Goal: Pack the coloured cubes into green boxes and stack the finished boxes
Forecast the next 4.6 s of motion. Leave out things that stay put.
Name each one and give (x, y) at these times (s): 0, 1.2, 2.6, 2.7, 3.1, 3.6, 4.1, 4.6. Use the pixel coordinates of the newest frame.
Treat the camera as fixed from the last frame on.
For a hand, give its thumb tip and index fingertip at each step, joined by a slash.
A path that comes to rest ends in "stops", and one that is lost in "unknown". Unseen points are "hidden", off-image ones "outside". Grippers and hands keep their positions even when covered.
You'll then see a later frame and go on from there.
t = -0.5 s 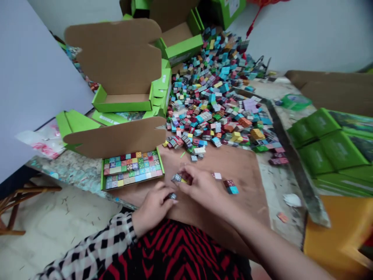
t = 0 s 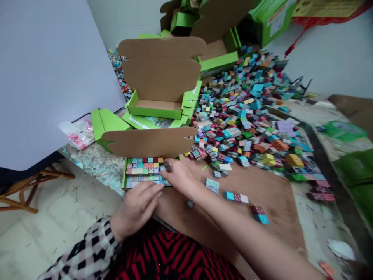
grey checked cube: (190, 204) (190, 204) (190, 204) (190, 205) (193, 215) hidden hidden hidden
light blue square cube block: (212, 185) (212, 185) (208, 202) (204, 197) (206, 198) (209, 190) (213, 191) (212, 191)
blue, red and white cube strip: (237, 198) (237, 198) (237, 198) (237, 198) (235, 196) (221, 197) (218, 198) (217, 200)
left hand: (157, 195)/(166, 186) (158, 175)/(164, 168) (192, 209)/(194, 202) (192, 210)/(194, 207) (194, 219)/(200, 213) (205, 202)/(208, 188) (205, 199)/(212, 184) (201, 199)/(213, 184)
right hand: (164, 173)/(163, 168) (219, 192)/(211, 180) (209, 212)/(205, 195) (206, 209)/(205, 193) (242, 197)/(233, 191) (233, 197)/(219, 194) (228, 197)/(216, 188) (217, 206)/(211, 183)

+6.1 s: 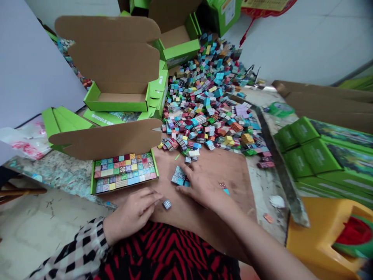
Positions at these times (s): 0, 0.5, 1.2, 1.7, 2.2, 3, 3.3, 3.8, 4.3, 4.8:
light blue square cube block: (178, 176) (179, 174) (143, 160) (139, 162) (138, 162) (143, 156) stops
left hand: (153, 202)/(166, 197) (134, 189)/(146, 182) (134, 169)/(137, 166) (132, 172)/(137, 166) (135, 171)/(135, 166) (139, 168)/(140, 159) (139, 167)/(141, 160) (138, 168)/(141, 161) (173, 199)/(184, 194) (171, 188)/(179, 178)
right hand: (180, 187)/(179, 167) (180, 183)/(176, 166) (145, 168)/(140, 153) (146, 161)/(141, 157) (144, 162)/(138, 154) (152, 165)/(148, 156) (153, 164)/(147, 159) (152, 167)/(147, 158) (171, 152)/(168, 144) (178, 175)/(174, 171)

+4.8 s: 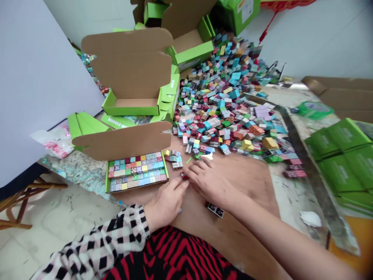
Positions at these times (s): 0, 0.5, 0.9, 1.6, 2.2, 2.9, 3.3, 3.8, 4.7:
grey checked cube: hidden hidden (179, 209) (173, 203) hidden hidden hidden hidden hidden
dark red and blue cube block: (240, 198) (240, 198) (240, 198) (240, 198) (240, 198) (240, 198) (240, 198) (240, 198) (214, 181)
pink cube pair: (184, 177) (191, 179) hidden hidden (192, 186) (188, 188) (187, 188) (187, 189) (196, 185)
left hand: (182, 193)/(191, 183) (182, 193)/(188, 189) (180, 211)/(178, 198) (176, 206)/(177, 193) (175, 212)/(185, 211) (181, 198)/(184, 182) (175, 194)/(184, 181) (180, 194)/(183, 183) (197, 188)/(198, 177)
right hand: (189, 179)/(185, 175) (194, 169)/(191, 172) (178, 168)/(181, 158) (190, 197)/(181, 189) (198, 188)/(188, 188) (196, 193)/(189, 191) (185, 214)/(184, 213) unknown

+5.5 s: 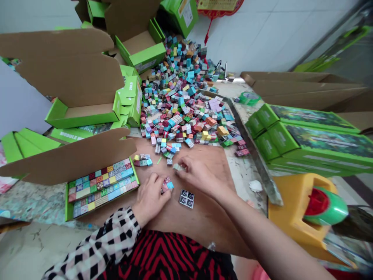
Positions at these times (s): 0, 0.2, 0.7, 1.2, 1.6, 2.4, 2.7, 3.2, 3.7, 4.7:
dark red and blue cube block: (169, 184) (170, 186) (169, 186) (167, 184) (169, 183) (167, 183) (169, 182) (166, 178) (103, 193) hidden
pink cube pair: (164, 188) (165, 189) (164, 190) hidden hidden hidden (164, 184) (162, 179) (94, 197) hidden
pale green cube pair: (178, 167) (180, 170) (185, 172) (172, 174) (173, 180) (173, 180) (173, 180) (171, 175) (108, 190) hidden
blue and grey cube pair: hidden hidden (190, 143) (190, 143) (189, 143) (176, 177) (178, 178) (174, 174) hidden hidden
left hand: (167, 188)/(167, 178) (169, 190)/(169, 179) (169, 191)/(168, 180) (167, 188)/(166, 177) (172, 187)/(169, 173) (167, 189)/(165, 174) (161, 189)/(163, 173) (157, 187)/(162, 175) (89, 205)/(100, 189) (64, 207)/(67, 189)
right hand: (180, 169)/(178, 167) (180, 174)/(180, 172) (183, 172)/(185, 172) (171, 175)/(173, 172) (189, 148)/(187, 141) (177, 176)/(172, 174) (178, 186)/(171, 170) (174, 178)/(168, 169) (112, 192)/(111, 187) (105, 198)/(106, 193)

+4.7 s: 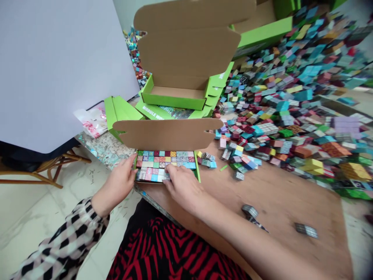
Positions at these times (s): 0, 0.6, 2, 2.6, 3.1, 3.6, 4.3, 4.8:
grey patterned cube: (306, 230) (306, 230) (306, 230) (306, 230) (306, 230) (306, 230) (261, 196) (240, 198)
turquoise and grey cube cluster: (209, 161) (209, 161) (209, 161) (204, 161) (218, 197) (216, 203) (218, 205) (217, 207)
left hand: (133, 169)/(137, 155) (140, 171)/(140, 165) (143, 176)/(138, 162) (163, 187)/(166, 168) (211, 219)/(217, 196) (217, 209)/(222, 194) (222, 212)/(224, 197) (219, 213)/(224, 199)
right hand: (167, 179)/(167, 174) (167, 178)/(165, 171) (164, 177)/(161, 177) (209, 168)/(203, 157) (233, 211)/(220, 195) (230, 213)/(217, 200) (266, 200)/(261, 195) (251, 213)/(253, 206)

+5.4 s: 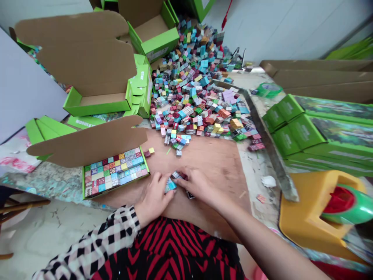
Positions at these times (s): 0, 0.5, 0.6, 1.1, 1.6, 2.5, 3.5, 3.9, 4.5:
black and white patterned cube block: (190, 194) (190, 194) (190, 194) (190, 194) (185, 187) (202, 179) (199, 179) (194, 184) (186, 193)
turquoise and grey cube cluster: (170, 185) (172, 183) (174, 183) (171, 185) (170, 186) (165, 188) hidden hidden (164, 193)
yellow and maroon cube pair: (149, 152) (149, 152) (149, 152) (147, 154) (167, 170) (174, 185) hidden hidden (180, 193)
left hand: (173, 189)/(172, 175) (177, 189)/(175, 172) (178, 189)/(175, 173) (174, 189)/(171, 173) (172, 190)/(170, 176) (164, 196)/(166, 179) (187, 184)/(194, 175) (184, 185)/(190, 175) (148, 200)/(156, 185)
right hand: (177, 179)/(176, 179) (180, 182)/(174, 178) (181, 179)/(174, 177) (151, 156)/(147, 155) (183, 188)/(182, 183) (178, 189)/(171, 185) (199, 183)/(196, 174) (199, 194)/(193, 182) (185, 202)/(176, 187)

